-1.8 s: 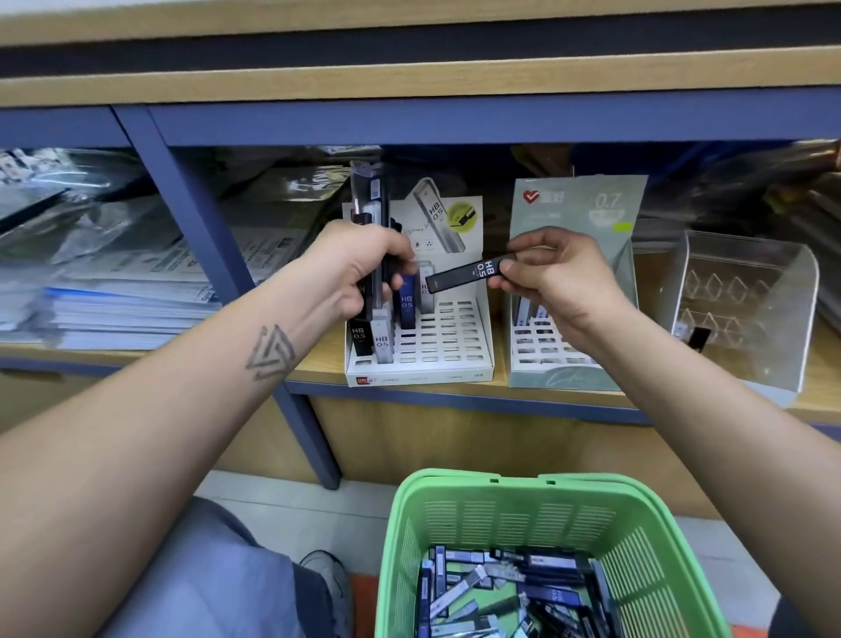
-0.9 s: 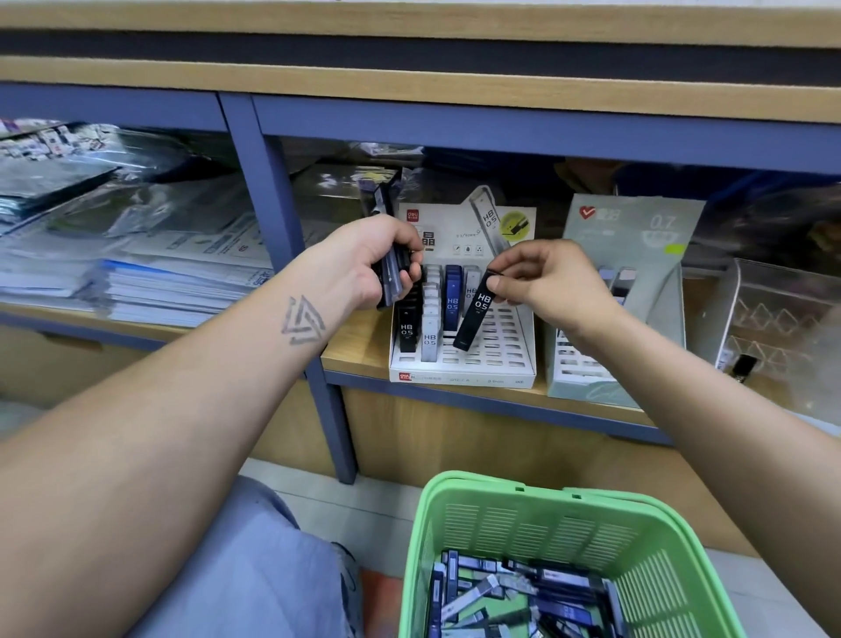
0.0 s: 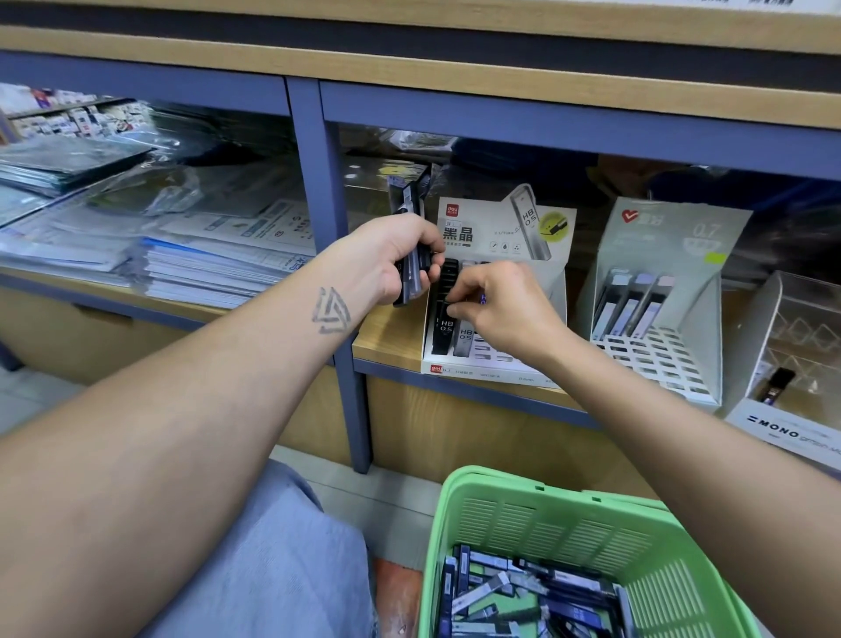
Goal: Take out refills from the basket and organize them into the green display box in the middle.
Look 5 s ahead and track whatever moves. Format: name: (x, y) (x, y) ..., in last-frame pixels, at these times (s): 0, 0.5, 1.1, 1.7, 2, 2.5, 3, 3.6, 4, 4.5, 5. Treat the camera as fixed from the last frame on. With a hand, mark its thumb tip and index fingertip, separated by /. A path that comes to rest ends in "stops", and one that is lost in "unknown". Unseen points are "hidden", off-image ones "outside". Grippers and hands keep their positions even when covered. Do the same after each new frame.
bunch of pencil lead refill cases: (409, 245) (422, 253) (488, 269) (557, 271) (625, 292) (729, 333) (721, 338) (721, 355) (714, 353) (687, 351) (682, 340)
small black MONO refill case: hidden hidden (528, 281) (668, 282) (772, 321) outside outside outside stops
left hand: (441, 256)/(441, 253) (463, 272)/(464, 272) (526, 297)/(530, 296) (598, 306)/(603, 294) (657, 335)/(660, 315) (786, 361)/(781, 352) (771, 366)/(769, 359) (768, 379)/(777, 374) (760, 387)/(770, 384) (739, 376)/(742, 380) (734, 371)/(727, 364)
right hand: (450, 308)/(444, 301) (487, 274)/(472, 263) (532, 276)/(530, 269) (649, 293)/(650, 274) (721, 339)/(730, 314) outside (813, 387)/(809, 374) (826, 386)/(818, 374) (765, 368)/(758, 354) (799, 378)/(799, 358) (784, 403)/(785, 380)

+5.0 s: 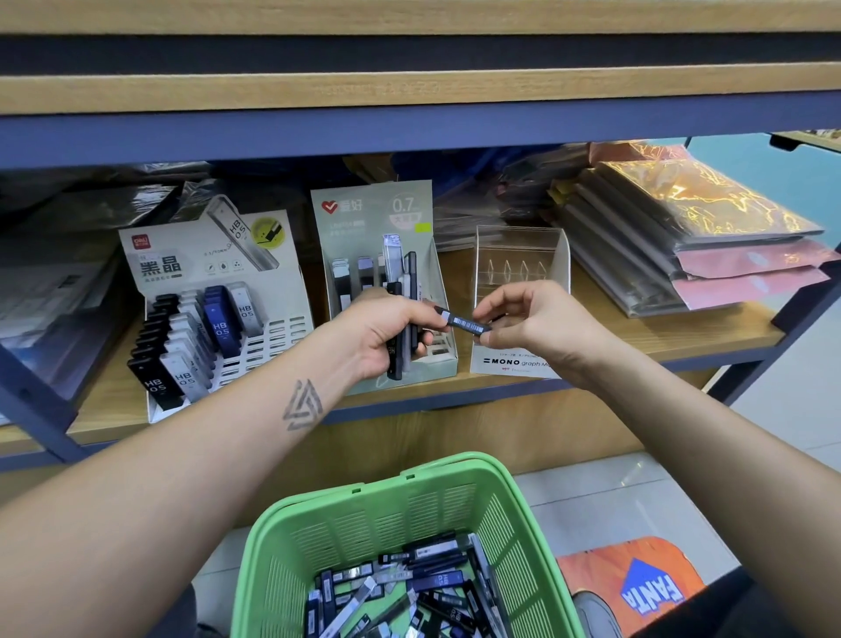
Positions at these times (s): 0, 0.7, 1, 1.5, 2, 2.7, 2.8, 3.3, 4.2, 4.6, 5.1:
bunch of pencil lead refill cases: (401, 313) (423, 310) (435, 317) (432, 318) (434, 318) (434, 324) (419, 323) (396, 321) (414, 310) (424, 314) (431, 316)
small black MONO refill case: (464, 324) (506, 315) (501, 316) (529, 320) (515, 330) stops
small white MONO refill case: hidden (449, 290) (460, 299) (455, 295) (458, 299) (467, 317) (473, 311) (454, 314) (485, 297) (485, 311) (484, 310)
left hand: (444, 328)/(445, 322) (463, 323)/(462, 318) (478, 332)/(472, 329) (479, 331)/(465, 328) (478, 338)/(468, 337) (473, 346)/(474, 340) (464, 339)/(468, 335) (438, 326)/(448, 333) (452, 322)/(454, 321) (461, 337)/(464, 332) (466, 340)/(465, 334)
right hand: (483, 344)/(479, 323) (522, 302)/(517, 290) (514, 305)/(513, 289) (534, 310)/(531, 295) (526, 320)/(518, 311) (478, 302)/(474, 292) (486, 301)/(480, 291) (470, 297)/(472, 296) (503, 288)/(501, 275) (499, 296)/(500, 286) (493, 304)/(496, 283)

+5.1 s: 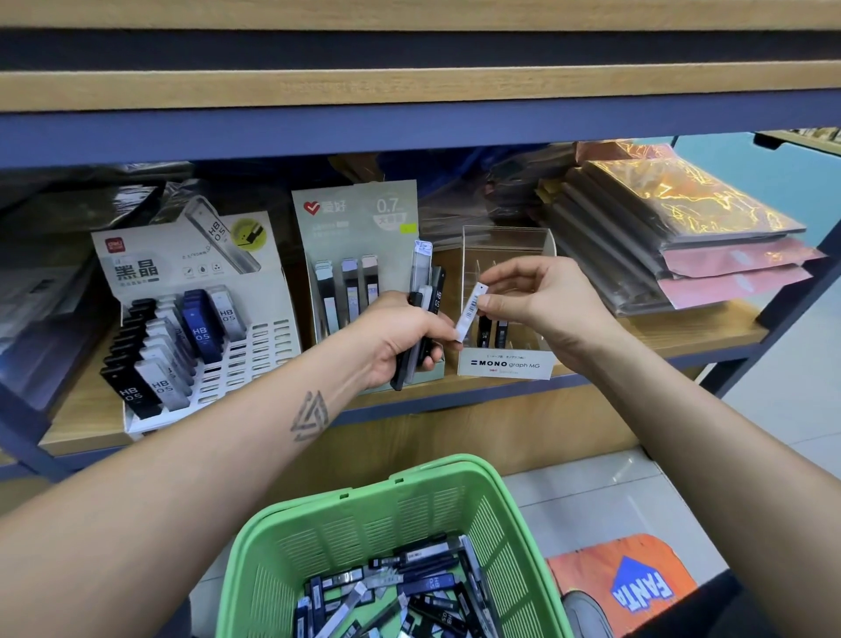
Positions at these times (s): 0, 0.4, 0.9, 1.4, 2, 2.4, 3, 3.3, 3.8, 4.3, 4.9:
bunch of pencil lead refill cases: (417, 318) (405, 310) (403, 314) (413, 326) (400, 337) (386, 324) (242, 277) (81, 289) (44, 312) (83, 321) (118, 285)
small white MONO refill case: (469, 312) (489, 298) (469, 330) stops
black HB 0.5 refill case: hidden hidden hidden (427, 315) (437, 327) (477, 293) (357, 315) (264, 323) (176, 368) (188, 338) (241, 301)
left hand: (452, 343)/(451, 336) (439, 329)/(440, 325) (438, 333)/(436, 330) (447, 349)/(450, 344) (449, 337)/(446, 343) (437, 327)/(421, 331) (295, 269)/(281, 278) (156, 274)/(136, 288) (107, 307)/(113, 316) (137, 320)/(138, 325) (163, 283)/(160, 287)
right hand: (479, 306)/(482, 285) (497, 284)/(500, 275) (484, 322)/(474, 316) (468, 308)/(457, 299) (456, 299)/(462, 294) (505, 272)/(508, 262) (373, 284)/(373, 274) (276, 294)/(269, 286) (172, 319)/(164, 314) (194, 297)/(185, 292) (248, 274)/(233, 267)

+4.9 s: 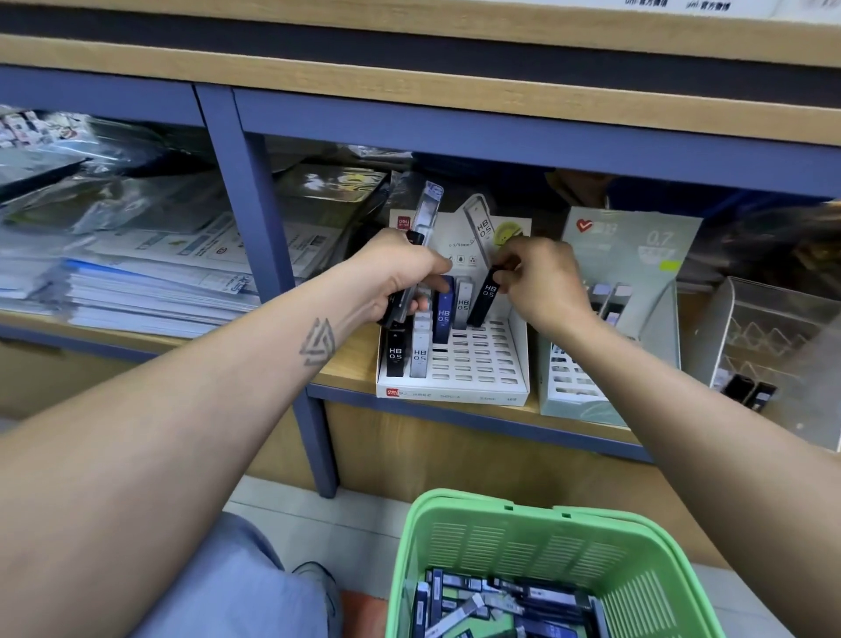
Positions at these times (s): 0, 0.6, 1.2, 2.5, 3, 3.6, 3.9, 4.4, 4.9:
bunch of pencil lead refill cases: (410, 260) (421, 266) (443, 285) (549, 306) (540, 293) (542, 297) (543, 297) (540, 298) (543, 317)
long clear 0.7 refill case with lavender cap: hidden hidden (470, 250) (660, 314) (622, 308) (620, 317) (602, 322) stops
left hand: (446, 268)/(435, 270) (455, 279)/(443, 275) (485, 296)/(474, 297) (578, 316)/(566, 310) (554, 326)/(549, 318) (553, 334)/(546, 320) (552, 334)/(547, 319) (552, 334)/(543, 314) (598, 348)/(582, 333)
right hand: (502, 276)/(491, 266) (503, 277)/(488, 270) (492, 227)/(488, 202) (689, 287)/(694, 273) (642, 283)/(647, 266) (632, 288)/(642, 281) (616, 294)/(604, 287) (620, 297)/(599, 288) (585, 302)/(589, 284)

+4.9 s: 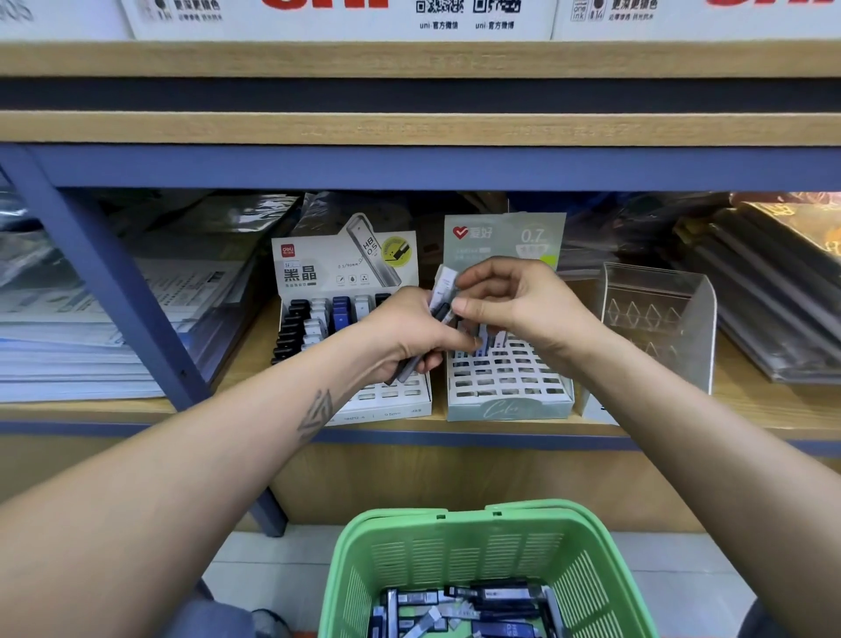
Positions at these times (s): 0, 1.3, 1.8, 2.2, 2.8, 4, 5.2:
bunch of pencil lead refill cases: (424, 326) (370, 292) (276, 294) (301, 294) (295, 293) hidden hidden
pale grey HB 0.5 refill case: (439, 300) (439, 318) (356, 328) (345, 330) stops
black HB 0.5 refill case: hidden hidden hidden hidden (293, 312) (367, 314) (376, 319)
pale grey HB 0.5 refill case: hidden hidden hidden hidden hidden (335, 253) (352, 281)
left hand: (477, 350)/(464, 337) (403, 318)/(402, 314) (305, 311)/(303, 308) (323, 316)/(318, 310) (334, 325)/(327, 309) (347, 274)/(342, 284) (354, 296)/(328, 314)
right hand: (455, 308)/(458, 290) (464, 287)/(462, 280) (370, 301)/(365, 296) (358, 310)/(355, 307) (355, 288)/(346, 275) (361, 312)/(362, 302) (385, 304)/(376, 297)

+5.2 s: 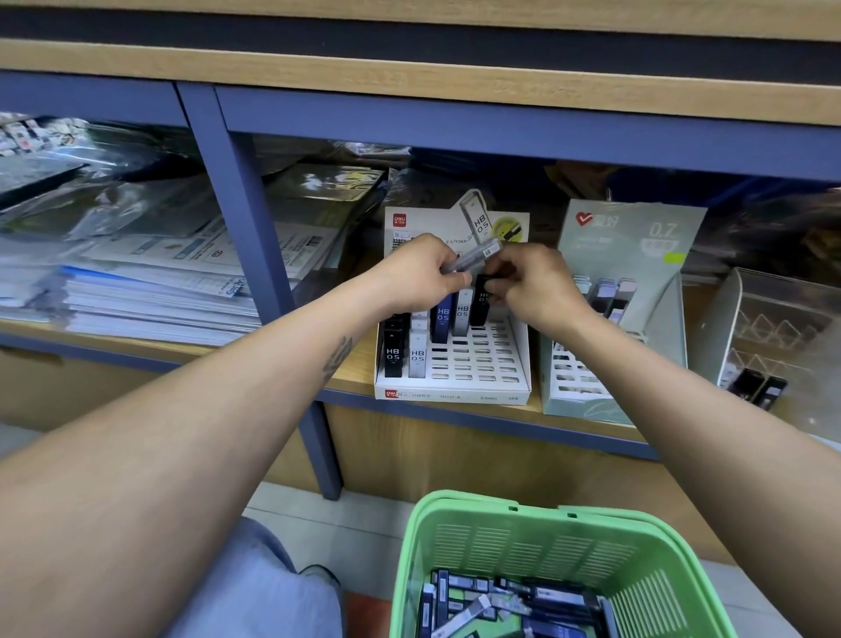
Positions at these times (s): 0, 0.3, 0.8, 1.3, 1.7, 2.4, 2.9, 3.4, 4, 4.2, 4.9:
pale grey HB 0.5 refill case: (470, 259) (472, 258) (475, 251) (487, 272) (480, 306) (462, 318) (462, 319) (462, 319) hidden hidden hidden
left hand: (470, 274)/(444, 290) (474, 274)/(448, 290) (472, 266)/(451, 287) (465, 305)/(472, 293) (417, 291)/(437, 297) (411, 296)/(425, 303) (436, 291)/(462, 295) (523, 538)/(528, 540) outside outside outside
right hand: (490, 287)/(485, 278) (496, 283)/(482, 274) (488, 251)/(486, 244) (514, 263)/(508, 246) (496, 281)/(492, 271) (476, 299)/(463, 295) (535, 316)/(513, 306) (588, 575)/(573, 571) outside outside outside

